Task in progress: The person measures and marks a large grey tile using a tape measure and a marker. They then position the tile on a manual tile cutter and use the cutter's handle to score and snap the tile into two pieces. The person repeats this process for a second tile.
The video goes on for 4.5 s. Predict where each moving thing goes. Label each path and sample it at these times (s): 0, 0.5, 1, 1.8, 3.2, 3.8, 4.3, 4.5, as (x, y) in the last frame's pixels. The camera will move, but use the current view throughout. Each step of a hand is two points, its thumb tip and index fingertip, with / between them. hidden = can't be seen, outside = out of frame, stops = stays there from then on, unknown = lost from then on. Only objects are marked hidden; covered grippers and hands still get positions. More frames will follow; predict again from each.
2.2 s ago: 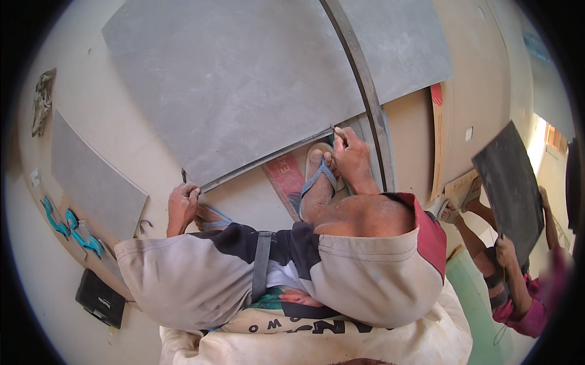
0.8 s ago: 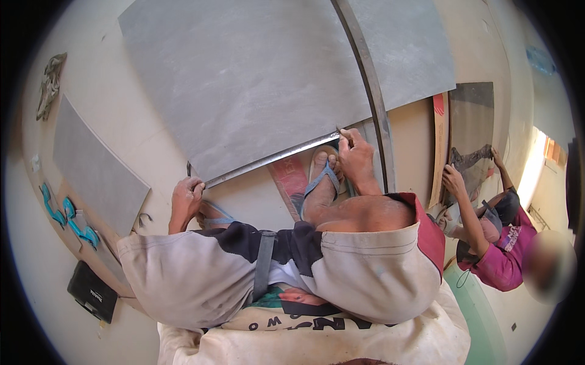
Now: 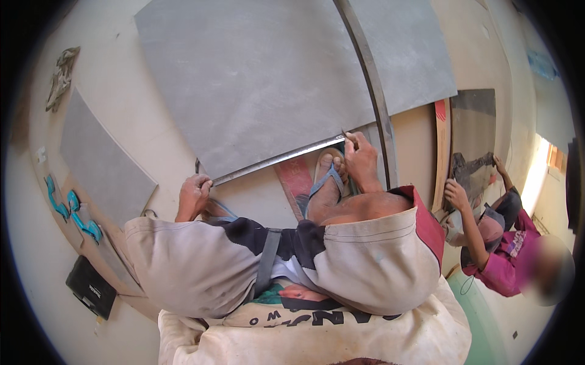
tape measure: (209, 183) (207, 184) (166, 173) (167, 167) hidden hidden hidden hidden
thin dark marker: (346, 135) (342, 130) (404, 136) hidden (400, 146) stops
large grey tile: (291, 73) (291, 73) (291, 73) (304, 27) outside outside outside outside
left hand: (208, 182)/(209, 182) (207, 182)/(207, 182) (167, 165)/(169, 168) (169, 71)/(157, 85) (182, 32)/(168, 50) stops
right hand: (348, 139)/(349, 134) (349, 135)/(349, 131) (402, 140)/(401, 138) (409, 96)/(399, 99) (423, 67)/(415, 69) (423, 67)/(413, 69) (424, 68)/(415, 71) (424, 69)/(416, 73)

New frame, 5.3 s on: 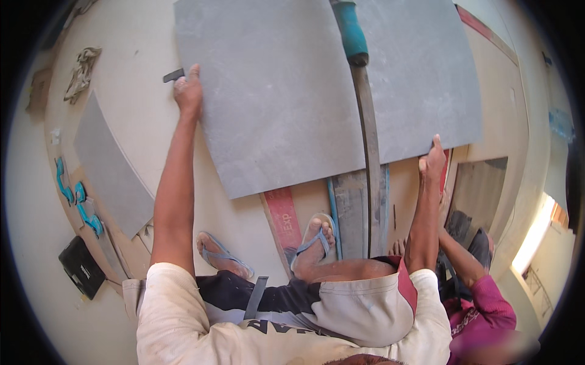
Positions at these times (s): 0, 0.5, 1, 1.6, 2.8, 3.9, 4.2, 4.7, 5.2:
left hand: (198, 66)/(188, 80) (194, 64)/(182, 77) (194, 59)/(188, 74) (193, 60)/(182, 74) (197, 61)/(188, 72) (190, 61)/(193, 69) (190, 59)/(193, 69) (187, 60)/(192, 68) (184, 60)/(187, 68)

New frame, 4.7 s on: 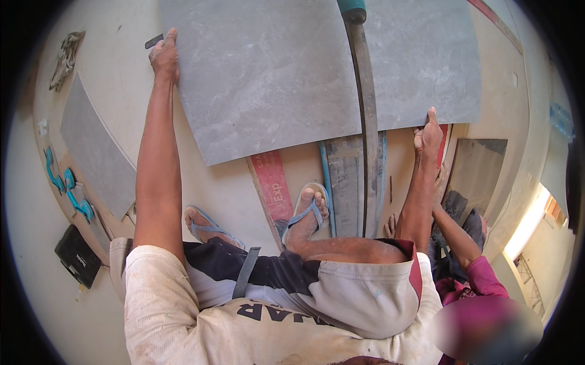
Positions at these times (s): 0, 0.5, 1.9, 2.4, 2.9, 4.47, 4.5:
large grey tile: (317, 60) (317, 56) (316, 68) (281, 68) (312, 49) (328, 34) (329, 33)
tile cutter handle with teal grip: (352, 9) (352, 9) (352, 9) (352, 9) (352, 9) outside outside
left hand: (173, 30)/(178, 38) (169, 31)/(173, 39) (176, 27)/(179, 34) (170, 29)/(171, 37) (179, 27)/(177, 37) (187, 27)/(178, 40) (189, 26)/(179, 39)
right hand: (435, 108)/(422, 111) (426, 110)/(419, 116) (366, 167)/(370, 168) (361, 164)/(364, 165) (403, 127)/(408, 125) outside outside

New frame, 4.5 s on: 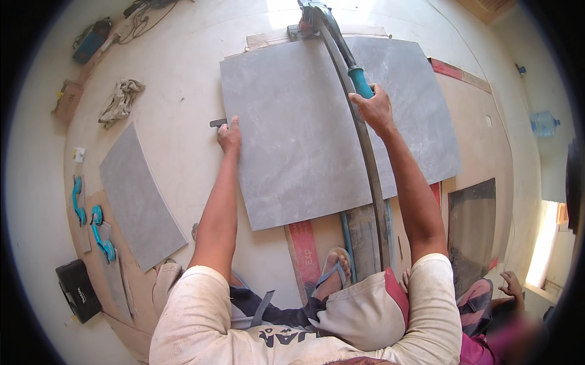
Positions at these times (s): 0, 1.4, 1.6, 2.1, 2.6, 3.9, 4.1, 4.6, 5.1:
tile cutter handle with teal grip: (363, 86) (354, 93) (354, 93) (363, 91) (374, 98) (386, 150) (395, 208) (398, 274) (397, 284)
left hand: (236, 116)/(225, 125) (307, 33)/(302, 30) (304, 33)/(302, 32) (300, 46)/(299, 46) (314, 54)/(305, 50) (319, 74)/(315, 69) (329, 106)/(324, 102) (354, 200)/(355, 192) (360, 224)/(360, 216)
right hand: (352, 94)/(364, 92) (352, 100)/(358, 92) (354, 100)/(358, 91) (365, 108)/(367, 102) (378, 115)/(378, 111) (389, 171)/(389, 155) (396, 229)/(396, 208) (394, 303)/(400, 294) (390, 299)/(397, 291)

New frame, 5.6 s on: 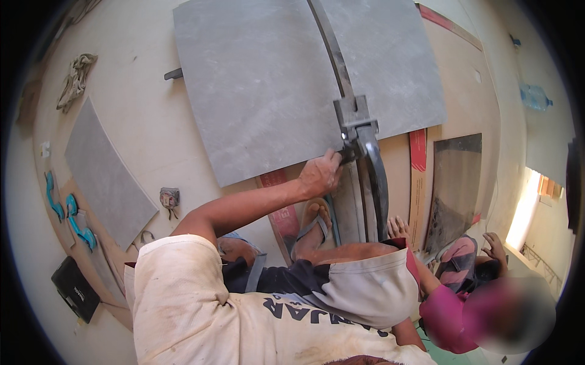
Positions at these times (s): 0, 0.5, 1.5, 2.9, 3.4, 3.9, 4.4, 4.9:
large grey tile: (308, 78) (308, 78) (308, 78) (308, 78) (269, 72) (276, 71) (244, 81) (233, 117)
tile cutter handle with teal grip: (382, 228) (363, 61) outside (366, 9) (416, 206) (396, 198) (381, 218) (377, 209)
left hand: (340, 168)/(338, 158) outside outside (212, 27)/(200, 19) (204, 96)/(210, 102) (212, 88)/(221, 98) (181, 102)/(191, 112) (160, 140)/(170, 146)
right hand: (382, 249)/(387, 241) (354, 73)/(362, 78) outside/(348, 5) (351, 7)/(363, 17) (405, 225)/(407, 219) (383, 285)/(385, 272) (374, 203)/(377, 191) (285, 119)/(295, 122)

